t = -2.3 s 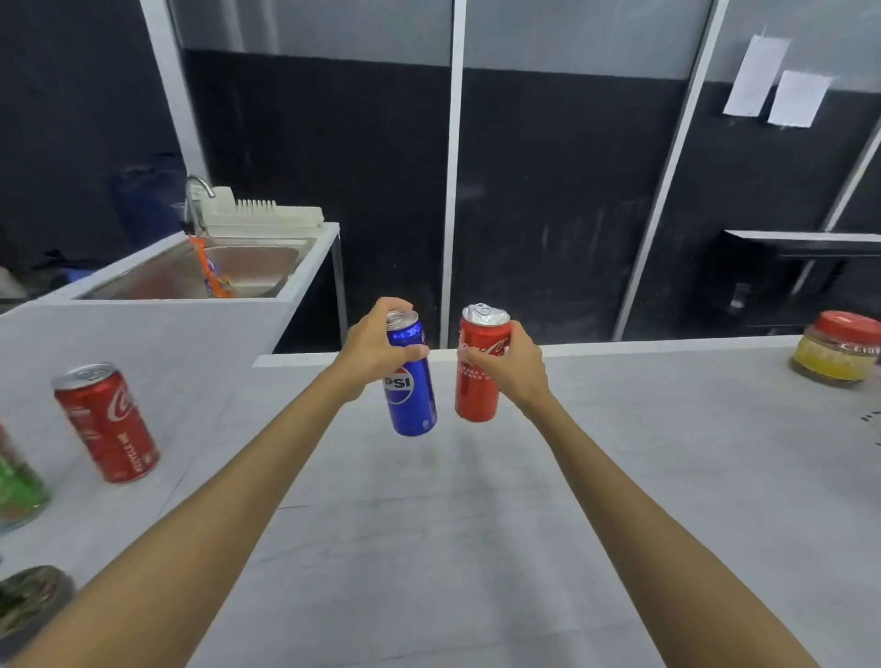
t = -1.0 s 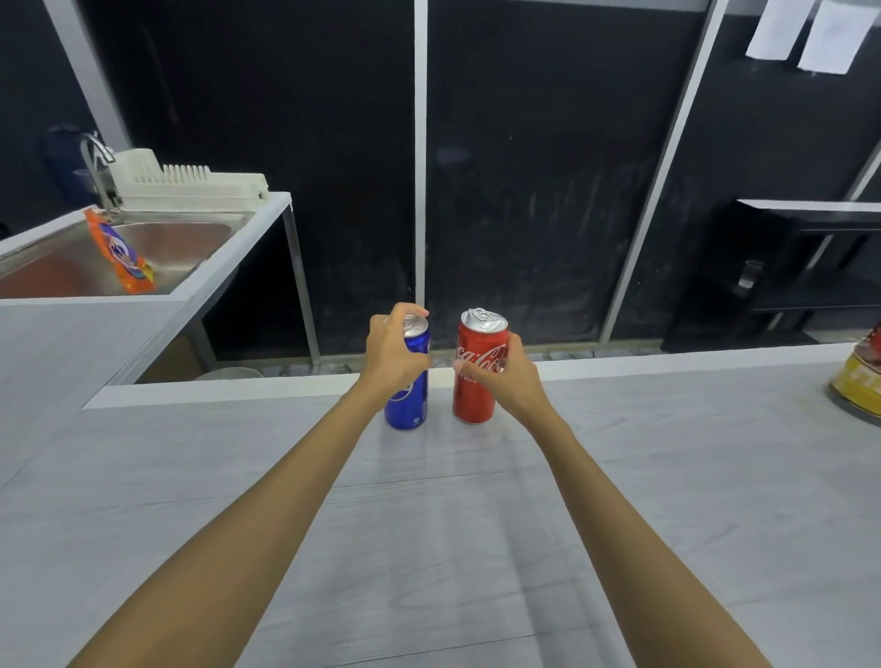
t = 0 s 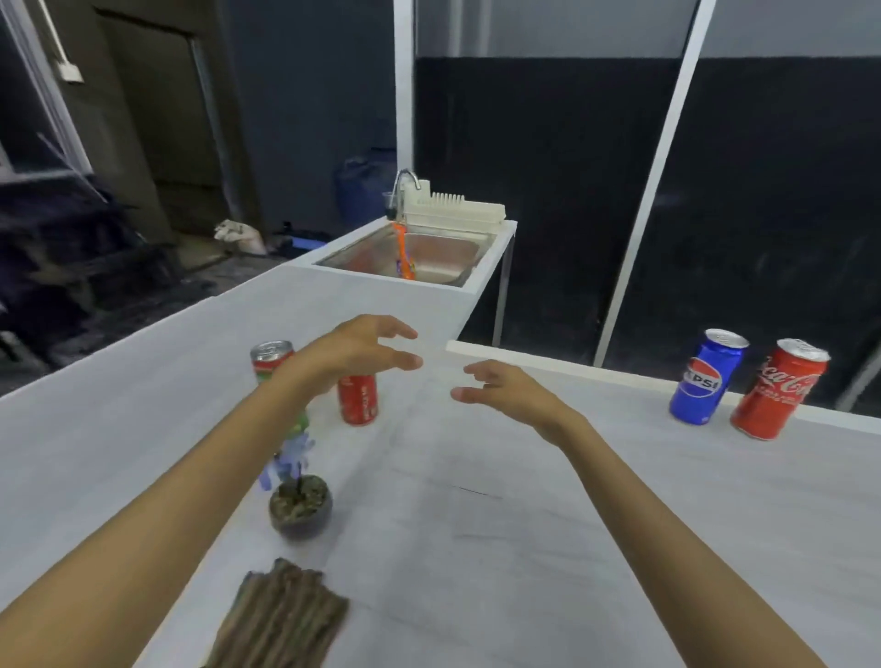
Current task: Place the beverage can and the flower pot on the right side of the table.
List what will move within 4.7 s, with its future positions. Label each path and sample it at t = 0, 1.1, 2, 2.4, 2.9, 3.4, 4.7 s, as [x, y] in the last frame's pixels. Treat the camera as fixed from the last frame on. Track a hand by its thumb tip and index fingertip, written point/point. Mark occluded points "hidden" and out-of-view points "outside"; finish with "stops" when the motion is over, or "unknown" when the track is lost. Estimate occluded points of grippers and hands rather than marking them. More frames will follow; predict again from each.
red Coca-Cola can: [358, 390] [434, 359] [623, 354] [623, 359] stops
green Milo can: [279, 388] [376, 314] [560, 342] [557, 347] [557, 353] stops
left hand: [423, 356]/[420, 330] [380, 320]/[371, 273] [581, 343]/[560, 310] [578, 349]/[556, 318] [577, 353]/[552, 325] [577, 372]/[544, 331] [240, 555]/[257, 527]
right hand: [449, 388]/[462, 367] [417, 352]/[455, 330] [609, 344]/[642, 327] [612, 345]/[643, 331] [606, 353]/[642, 336] [600, 372]/[635, 353] [269, 534]/[287, 472]

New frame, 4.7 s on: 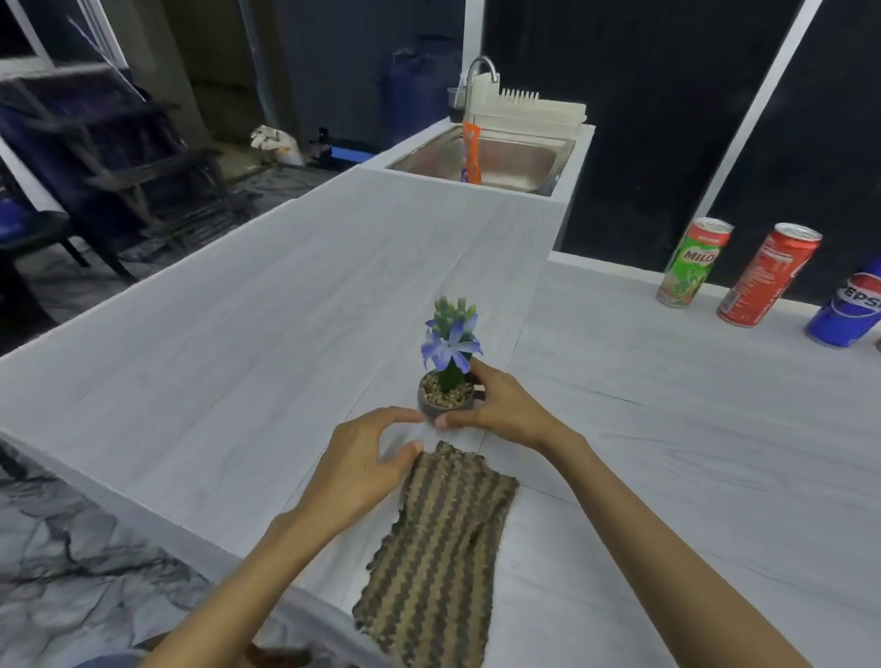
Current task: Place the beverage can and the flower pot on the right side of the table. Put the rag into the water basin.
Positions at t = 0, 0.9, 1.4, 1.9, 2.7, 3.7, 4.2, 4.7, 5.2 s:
small pot with blue flowers: [449, 380] [613, 266] [609, 257] [609, 259] [609, 259] [609, 259] hidden hidden hidden
brown striped rag: [438, 558] [438, 558] [438, 558] [438, 558] [438, 558] [333, 628] outside outside outside
left hand: [424, 434]/[431, 411] [542, 300]/[539, 278] [557, 296]/[555, 275] [557, 305]/[551, 278] [470, 397]/[480, 391] [298, 594]/[292, 558] outside outside outside
right hand: [434, 419]/[438, 365] [589, 285]/[611, 266] [586, 274]/[621, 254] [606, 268]/[653, 259] [500, 397]/[497, 398] [345, 606]/[317, 541] outside outside outside

